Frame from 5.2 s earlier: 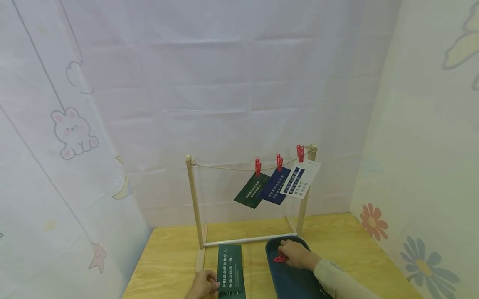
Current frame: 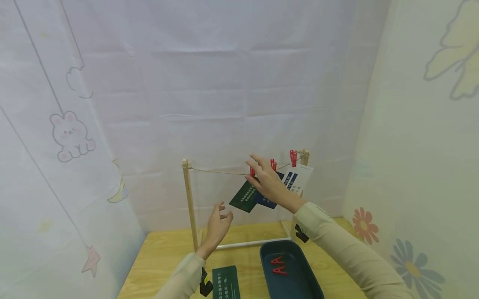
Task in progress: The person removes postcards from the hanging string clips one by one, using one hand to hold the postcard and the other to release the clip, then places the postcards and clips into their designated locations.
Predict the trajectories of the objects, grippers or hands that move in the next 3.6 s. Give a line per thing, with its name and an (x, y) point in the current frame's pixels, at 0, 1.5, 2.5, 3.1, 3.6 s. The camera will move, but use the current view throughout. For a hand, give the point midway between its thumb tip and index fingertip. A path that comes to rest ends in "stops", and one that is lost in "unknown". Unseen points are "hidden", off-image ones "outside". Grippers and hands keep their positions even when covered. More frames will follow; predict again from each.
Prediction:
left hand: (232, 207) (241, 207) stops
right hand: (250, 169) (255, 173) (257, 177) (258, 174) unknown

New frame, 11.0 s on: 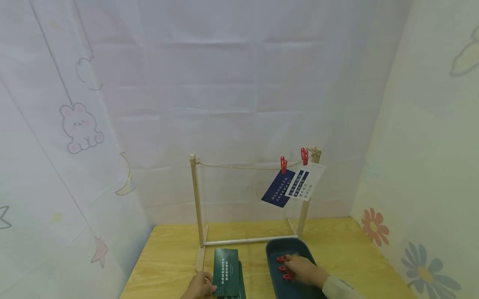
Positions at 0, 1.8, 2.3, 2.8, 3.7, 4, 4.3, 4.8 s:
green postcard with short text: (226, 272) hidden (231, 281) stops
right hand: (297, 280) (296, 281) (299, 270) (302, 261) (292, 239) (292, 229) (291, 214) (287, 181)

